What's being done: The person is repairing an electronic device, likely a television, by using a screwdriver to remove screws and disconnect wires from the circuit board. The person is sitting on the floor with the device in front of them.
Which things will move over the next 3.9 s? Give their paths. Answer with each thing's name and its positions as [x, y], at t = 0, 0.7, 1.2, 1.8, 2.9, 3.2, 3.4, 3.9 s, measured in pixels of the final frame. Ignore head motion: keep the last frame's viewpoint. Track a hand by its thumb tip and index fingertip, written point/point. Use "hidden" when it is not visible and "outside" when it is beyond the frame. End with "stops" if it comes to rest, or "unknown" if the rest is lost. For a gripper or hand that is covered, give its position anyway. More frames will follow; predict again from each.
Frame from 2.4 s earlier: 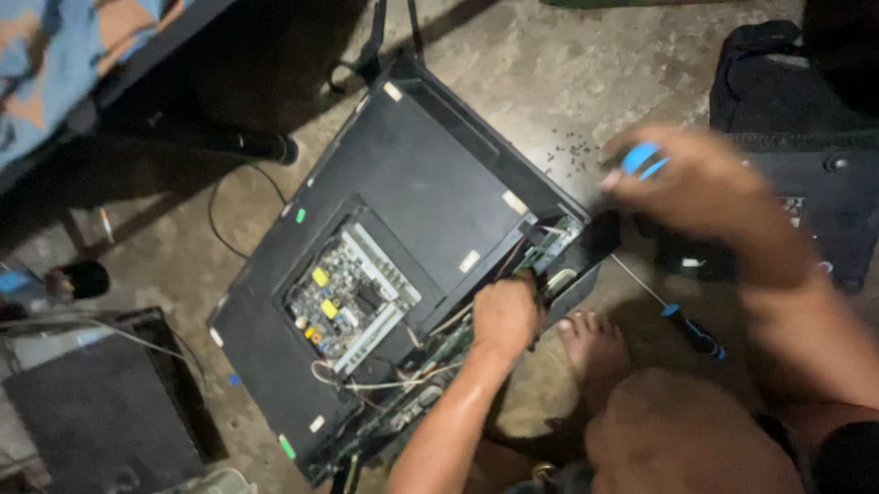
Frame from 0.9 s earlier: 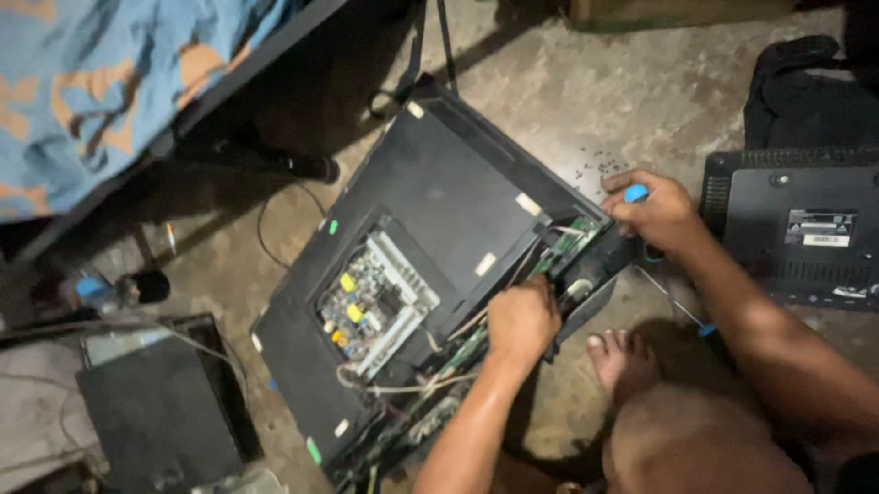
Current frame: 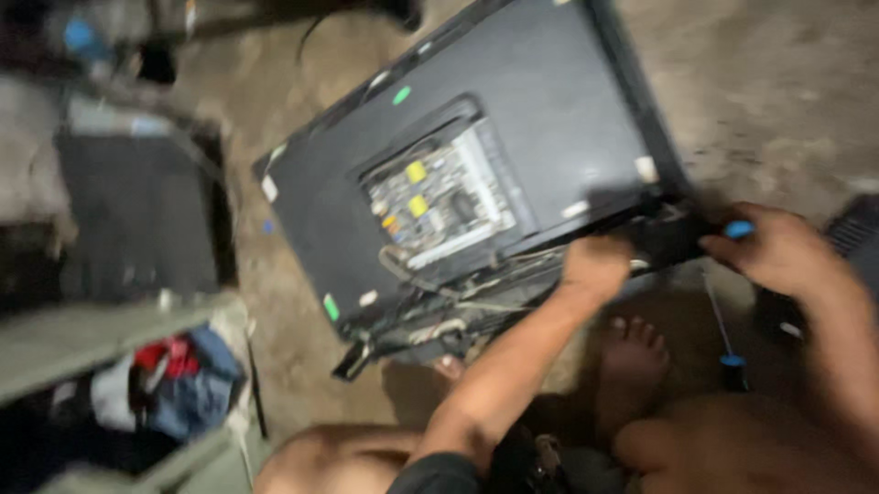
blue and black screwdriver: [735, 232] [652, 246] [558, 372] [562, 245] [559, 182] hidden hidden hidden
long black plastic TV speaker panel: [529, 302] [546, 328] [537, 328] stops
thin whitish speaker cable: [442, 294] [425, 348] [457, 347] [480, 318] [479, 311] [469, 309] [469, 301] [500, 286]
left hand: [618, 256]/[615, 259] [370, 356]/[367, 348] [469, 417]/[460, 414] [518, 301]/[503, 289] [444, 276]/[434, 262] [406, 288]/[395, 278] [399, 276]/[395, 274] [393, 315]/[393, 312]
right hand: [710, 245]/[724, 229] [666, 244]/[666, 231] [518, 407]/[520, 325] [567, 253]/[560, 203] [566, 183]/[555, 148] unknown

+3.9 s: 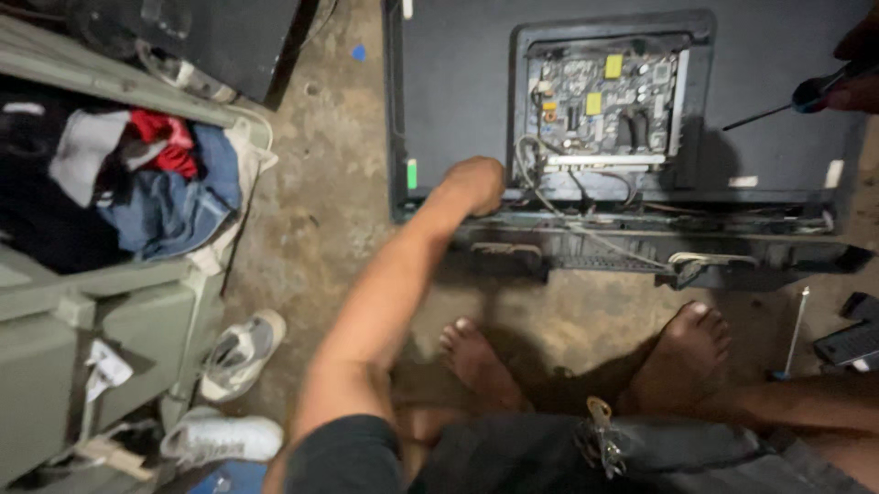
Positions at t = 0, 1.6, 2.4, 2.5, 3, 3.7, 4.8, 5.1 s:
blue and black screwdriver: hidden hidden [790, 111] [790, 111] [785, 106] [784, 103] [782, 109] [769, 122]
left hand: [490, 196]/[488, 193] [513, 204]/[518, 196] [633, 131]/[632, 116] [686, 135]/[694, 110] [713, 145]/[726, 136] [718, 143]/[720, 134] [708, 146]/[726, 140] [698, 157]/[713, 152]

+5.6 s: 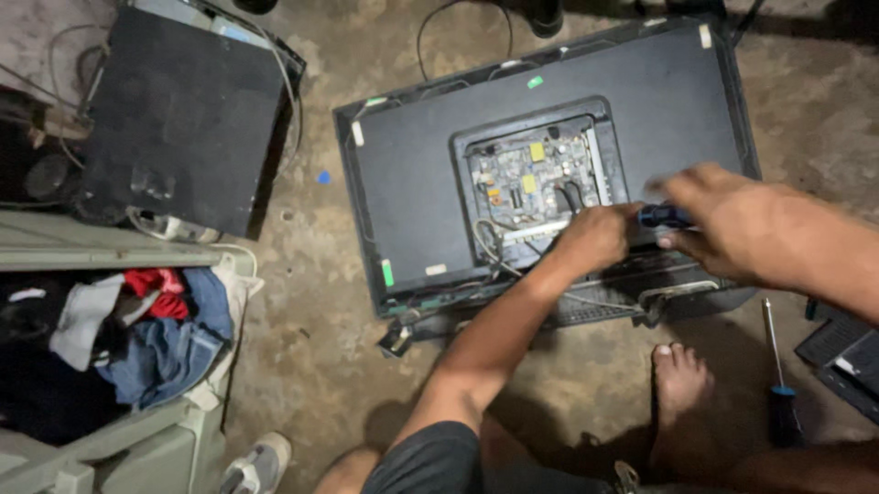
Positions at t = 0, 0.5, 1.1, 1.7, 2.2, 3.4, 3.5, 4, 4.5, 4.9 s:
blue and black screwdriver: [657, 215] [661, 216] [648, 215] [655, 215] [672, 226] [648, 110] [647, 110] [645, 109] [643, 106] [647, 82]
left hand: [624, 233]/[643, 212] [630, 230]/[641, 216] [618, 235]/[627, 221] [632, 235]/[635, 216] [621, 238]/[628, 229] [598, 152]/[606, 116] [598, 151]/[608, 113] [600, 152]/[603, 111] [601, 149]/[604, 107] [582, 124]/[589, 102]
right hand: [687, 238]/[676, 196] [681, 230]/[679, 193] [674, 228]/[667, 196] [671, 237]/[663, 192] [694, 243]/[675, 203] [667, 135]/[649, 97] [663, 141]/[646, 101] [668, 142]/[644, 101] [646, 122]/[653, 90] [636, 67]/[664, 38]

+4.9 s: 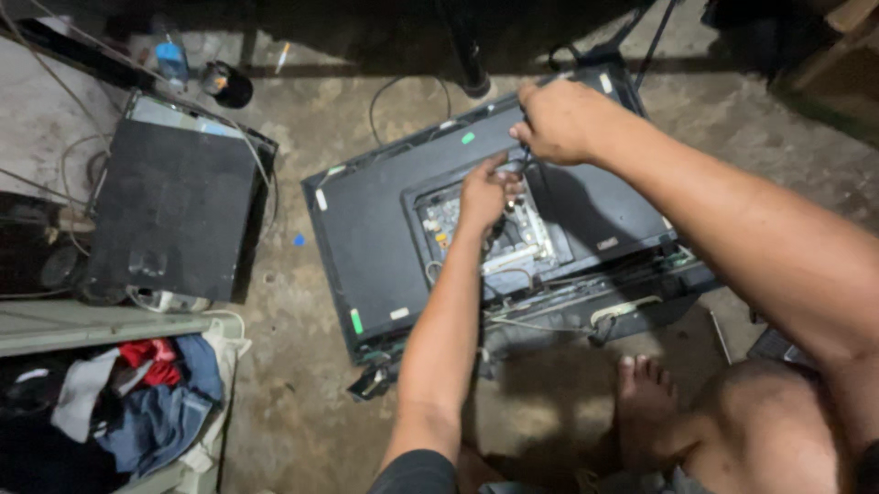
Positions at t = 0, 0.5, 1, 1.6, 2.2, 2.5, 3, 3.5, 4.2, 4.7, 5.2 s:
blue and black screwdriver: [527, 143] [520, 143] [513, 144] [514, 138] [520, 128] [524, 134] [577, 152] [593, 207] [540, 251] [539, 252] [546, 249]
left hand: [506, 177]/[511, 157] [519, 162]/[522, 156] [521, 161]/[520, 153] [521, 157]/[513, 159] [524, 164]/[521, 160] [530, 169]/[524, 156] [523, 199]/[532, 206] [523, 244]/[534, 231] [547, 267]/[545, 257] stops
right hand: [513, 134]/[534, 108] [514, 145]/[519, 112] [517, 153]/[505, 129] [516, 154]/[512, 109] [518, 155]/[526, 107] [525, 155]/[535, 116] [579, 158]/[596, 115] [605, 208]/[612, 171] [546, 265]/[545, 234] [548, 267]/[540, 235] [553, 261]/[547, 230]

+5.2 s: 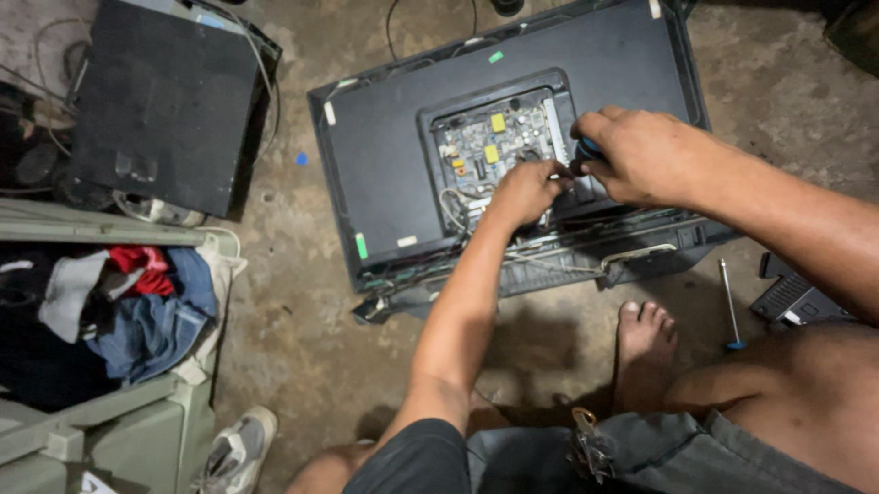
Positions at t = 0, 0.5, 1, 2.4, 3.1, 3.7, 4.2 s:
right hand: [588, 169]/[586, 134] [591, 169]/[587, 132] [590, 165]/[585, 127] [593, 177]/[561, 136] [590, 171]/[570, 125] [590, 162]/[575, 134] [591, 155]/[589, 129]

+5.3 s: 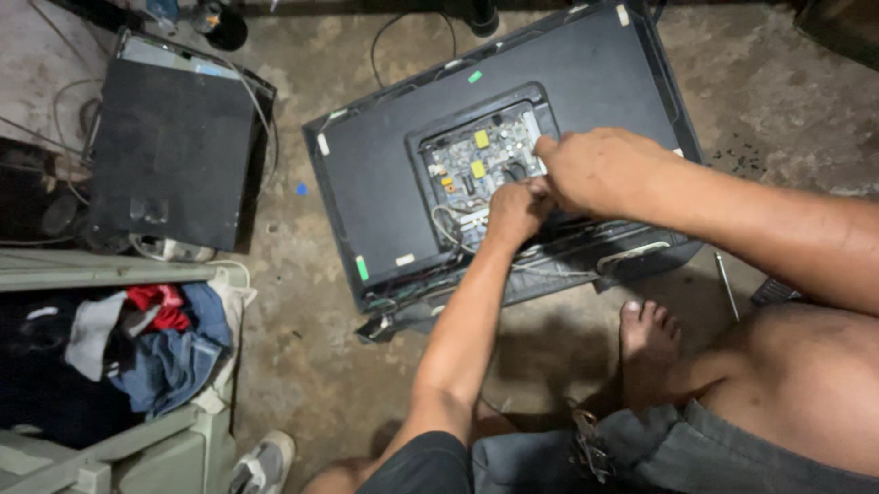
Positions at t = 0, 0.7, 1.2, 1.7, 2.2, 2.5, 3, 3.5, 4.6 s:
blue and black screwdriver: hidden hidden hidden [566, 193] [589, 152] [618, 119] [697, 83] [702, 84] [565, 155]
left hand: [555, 196]/[543, 200] [556, 204]/[548, 195] [556, 200]/[549, 194] [530, 186]/[522, 173] [547, 205]/[547, 180] [533, 187]/[528, 184] [562, 174]/[548, 182] [563, 179]/[548, 183] [426, 158]/[423, 162]
right hand: [555, 196]/[549, 165] [550, 200]/[552, 162] [555, 198]/[552, 164] [591, 192]/[558, 166] [615, 162]/[596, 125] [653, 128]/[655, 89] [702, 69]/[711, 73] [709, 63]/[735, 45] [563, 159]/[572, 154]

